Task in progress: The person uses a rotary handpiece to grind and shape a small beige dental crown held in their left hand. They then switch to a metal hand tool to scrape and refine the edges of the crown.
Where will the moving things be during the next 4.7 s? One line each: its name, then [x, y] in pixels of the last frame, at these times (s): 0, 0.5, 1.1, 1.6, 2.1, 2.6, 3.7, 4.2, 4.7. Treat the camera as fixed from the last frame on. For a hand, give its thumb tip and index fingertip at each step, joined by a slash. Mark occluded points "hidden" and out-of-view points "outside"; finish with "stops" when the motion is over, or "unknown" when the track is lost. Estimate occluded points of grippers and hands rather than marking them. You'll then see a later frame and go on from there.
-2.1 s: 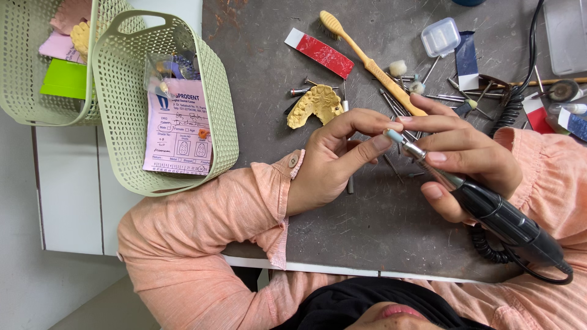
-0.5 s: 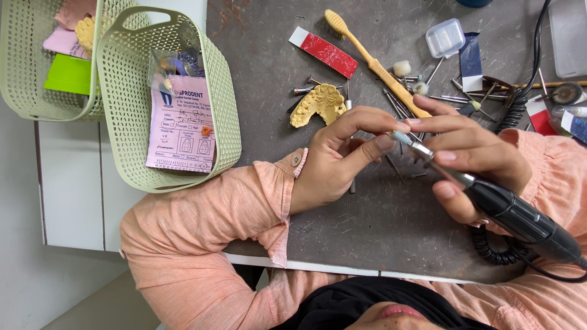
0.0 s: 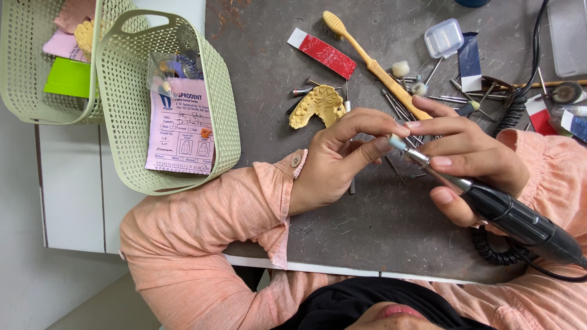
black rotary handpiece: [499, 207] [499, 206] [504, 205] [503, 203] [497, 203] [504, 199] [485, 207] [488, 207] [484, 210]
right hand: [436, 190]/[447, 160] [439, 188]/[448, 156] [443, 186]/[452, 155] [443, 183]/[452, 151] [442, 186]/[451, 155] [451, 180]/[456, 148] [426, 191]/[441, 161] [431, 188]/[442, 158] [426, 194]/[438, 164]

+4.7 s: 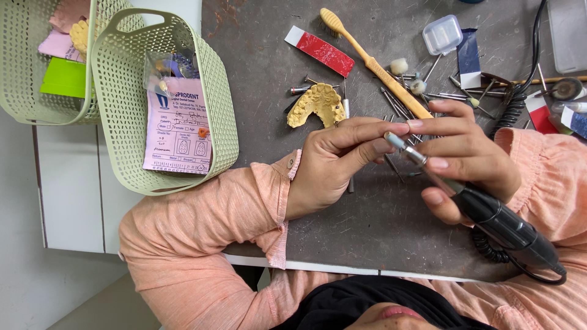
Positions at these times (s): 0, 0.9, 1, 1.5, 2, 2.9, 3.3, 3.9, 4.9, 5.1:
black rotary handpiece: [482, 210] [486, 206] [484, 208] [488, 208] [490, 208] [492, 207] [497, 201] [485, 203] [474, 217] [471, 218]
left hand: [383, 147]/[397, 135] [384, 146]/[396, 137] [380, 148]/[394, 137] [384, 148]/[396, 137] [382, 148]/[395, 138] [381, 146]/[395, 131] [381, 146]/[394, 131] [380, 143]/[397, 127] [380, 138]/[397, 120] [381, 141]/[397, 121]
right hand: [424, 193]/[436, 163] [429, 185]/[444, 157] [424, 196]/[436, 168] [433, 185]/[448, 157] [430, 194]/[442, 165] [434, 190]/[444, 162] [442, 182]/[455, 152] [432, 182]/[450, 152] [418, 205]/[432, 178] [412, 205]/[426, 178]

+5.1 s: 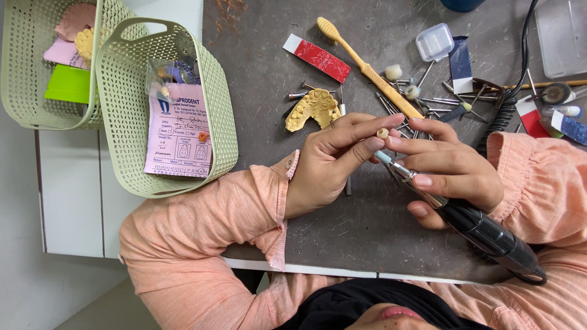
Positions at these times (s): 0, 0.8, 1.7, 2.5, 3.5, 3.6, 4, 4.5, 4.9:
black rotary handpiece: [465, 219] [467, 209] [477, 202] [463, 219] [486, 205] [495, 205] [494, 206] stops
small beige dental crown: [382, 133] [384, 137] [384, 134] [384, 133] [385, 141] stops
left hand: [377, 145]/[392, 125] [381, 151]/[395, 133] [379, 144]/[396, 127] [380, 143]/[398, 124] [384, 152]/[401, 135] [386, 152]/[403, 136] [386, 156]/[403, 142] [386, 155]/[402, 147] [385, 153]/[401, 146]
right hand: [408, 208]/[420, 180] [410, 194]/[431, 164] [425, 184]/[449, 154] [411, 205]/[426, 179] [429, 190]/[441, 160] [440, 188]/[449, 158] [440, 196]/[445, 165] [438, 191]/[445, 161] [435, 187]/[442, 161]

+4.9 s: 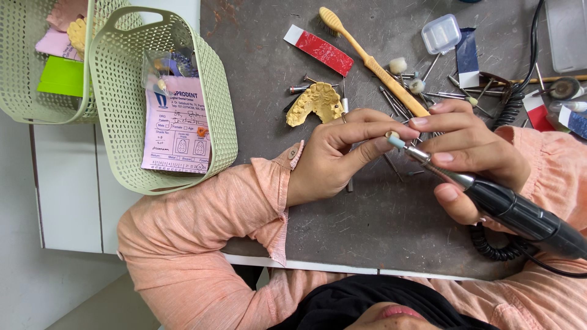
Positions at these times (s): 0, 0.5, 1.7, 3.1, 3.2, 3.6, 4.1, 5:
black rotary handpiece: [499, 202] [498, 201] [502, 202] [483, 218] [484, 219] [508, 199] [506, 202] [540, 118]
small beige dental crown: [391, 135] [390, 135] [390, 135] [392, 134] [394, 135] [391, 133] [401, 137] [470, 193]
left hand: [389, 148]/[405, 141] [387, 148]/[403, 141] [389, 149]/[403, 141] [385, 142]/[403, 124] [386, 144]/[400, 129] [383, 143]/[396, 130] [381, 147]/[394, 139] [397, 154]/[412, 132]
right hand: [441, 184]/[448, 156] [437, 185]/[446, 155] [447, 187]/[452, 156] [428, 206]/[435, 181] [429, 205]/[437, 179] [450, 181]/[462, 148] [444, 187]/[448, 159] [490, 89]/[485, 77]

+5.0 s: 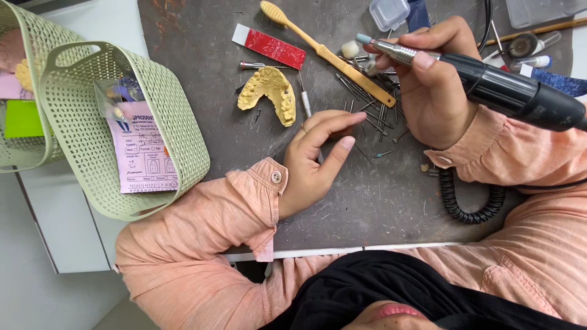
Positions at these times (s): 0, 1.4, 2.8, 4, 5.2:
black rotary handpiece: [479, 80] [447, 118] [438, 175] [419, 173] [425, 174]
small beige dental crown: [425, 168] [310, 131] [320, 145] [320, 139] [319, 136]
left hand: [350, 139]/[360, 115] [305, 136]/[307, 124] [316, 153]/[322, 136] [315, 147]/[322, 128] [314, 144]/[322, 126]
right hand: [424, 57]/[419, 46] [388, 100]/[388, 77] [385, 170]/[383, 136] [367, 168]/[366, 139] [368, 165]/[368, 136]

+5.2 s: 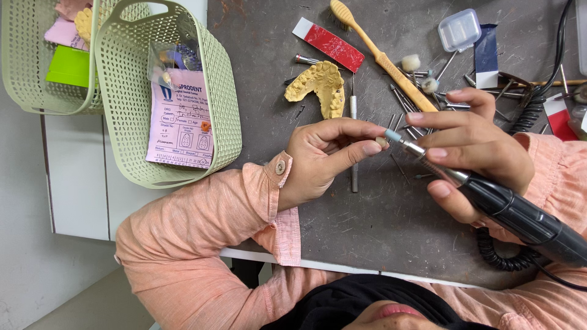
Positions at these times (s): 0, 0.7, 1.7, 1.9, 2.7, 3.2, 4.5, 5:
black rotary handpiece: [495, 200] [512, 195] [505, 198] [505, 197] [506, 201] [504, 202] [484, 214] [481, 212]
small beige dental crown: [382, 143] [373, 135] [380, 147] [380, 147] [378, 142] [376, 136] [382, 149] [380, 149]
left hand: [370, 150]/[381, 134] [362, 139]/[375, 123] [369, 148]/[385, 137] [369, 149]/[385, 138] [370, 151]/[391, 136] [364, 142]/[378, 123] [372, 153]/[384, 141] [374, 154]/[385, 140]
right hand: [430, 181]/[441, 152] [451, 174]/[465, 143] [445, 181]/[457, 150] [443, 181]/[456, 149] [445, 187]/[457, 155] [440, 187]/[452, 156] [425, 200]/[440, 167] [420, 202]/[434, 169]

